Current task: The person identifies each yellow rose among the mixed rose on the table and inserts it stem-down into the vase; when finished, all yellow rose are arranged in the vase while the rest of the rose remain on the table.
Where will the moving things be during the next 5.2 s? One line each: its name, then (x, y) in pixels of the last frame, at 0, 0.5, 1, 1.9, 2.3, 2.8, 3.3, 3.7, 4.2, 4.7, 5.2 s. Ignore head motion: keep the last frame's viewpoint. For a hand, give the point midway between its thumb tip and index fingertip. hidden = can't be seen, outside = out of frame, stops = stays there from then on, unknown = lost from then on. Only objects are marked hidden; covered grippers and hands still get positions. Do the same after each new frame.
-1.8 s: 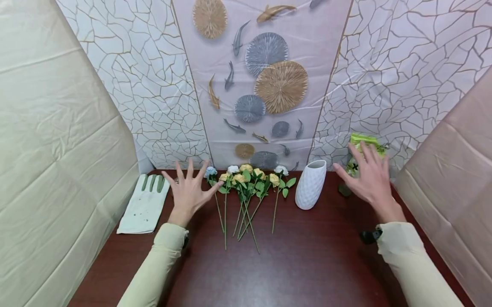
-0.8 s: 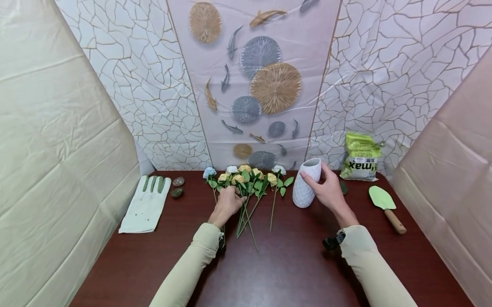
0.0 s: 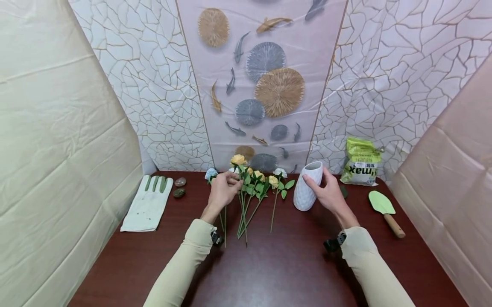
yellow rose: (238, 160) (245, 128) (256, 106) (306, 129) (318, 141) (318, 149) stops
yellow rose: (274, 182) (274, 182) (274, 182) (274, 182) (274, 182) (274, 182) (274, 182) (274, 182) (274, 182) (275, 179) (273, 159)
left hand: (247, 179) (257, 150) (274, 128) (312, 150) (318, 161) (317, 165) (297, 167) (262, 185) (263, 205) (266, 202) (266, 189)

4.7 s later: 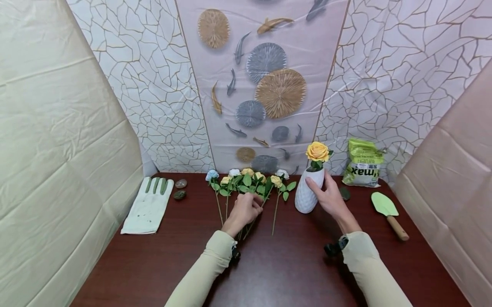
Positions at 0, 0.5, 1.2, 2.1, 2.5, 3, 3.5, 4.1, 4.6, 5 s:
yellow rose: (276, 181) (275, 160) (266, 113) (273, 109) (284, 125) (286, 129) (297, 137) (310, 148) (306, 155) (306, 155)
left hand: (267, 204) (267, 191) (282, 156) (301, 146) (307, 159) (307, 160) (306, 155) (313, 164) (280, 169) (258, 187)

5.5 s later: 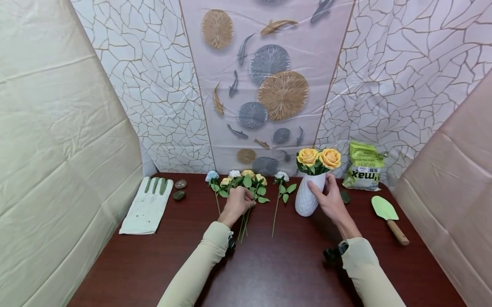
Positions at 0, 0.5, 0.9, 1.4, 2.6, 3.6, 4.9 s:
yellow rose: (261, 179) (261, 177) (264, 159) (267, 135) (254, 123) (282, 127) (302, 138)
left hand: (260, 200) (260, 198) (261, 186) (268, 167) (284, 145) (304, 158) (309, 167)

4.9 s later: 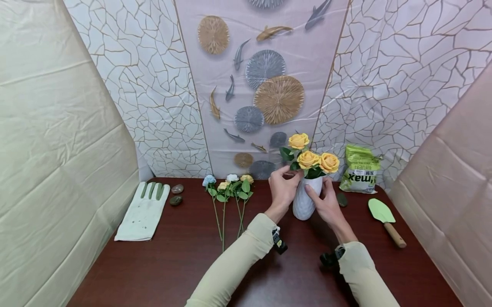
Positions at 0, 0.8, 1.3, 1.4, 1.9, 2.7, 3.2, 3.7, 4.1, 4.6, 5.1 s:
yellow rose: (298, 142) (311, 145) (305, 146) stops
yellow rose: (247, 179) (247, 179) (247, 179) (247, 179) (247, 179) (248, 179) (248, 164) (250, 146) (244, 123) (244, 115) (241, 123)
left hand: (306, 170) (313, 173) (306, 174) (304, 176) (262, 183) (251, 206) (251, 195) (257, 179) (267, 158) (277, 147) (277, 147)

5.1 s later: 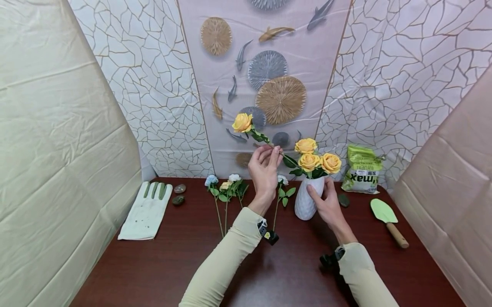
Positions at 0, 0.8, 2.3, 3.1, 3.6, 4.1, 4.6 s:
yellow rose: (243, 123) (253, 126) (238, 140) (235, 136) (242, 140) (256, 137) (272, 124)
left hand: (280, 147) (285, 151) (276, 156) (275, 156) (281, 157) (290, 161) (296, 156)

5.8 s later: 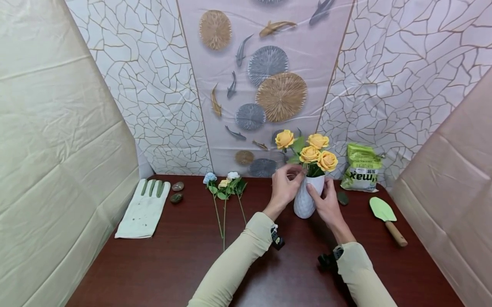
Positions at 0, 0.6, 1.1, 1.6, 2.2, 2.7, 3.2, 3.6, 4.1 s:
yellow rose: (284, 139) (289, 141) (298, 138) (303, 141) (305, 142) (295, 145) stops
left hand: (309, 169) (305, 163) (312, 164) (314, 167) (312, 169) (294, 175) (240, 188) (231, 198) (234, 200)

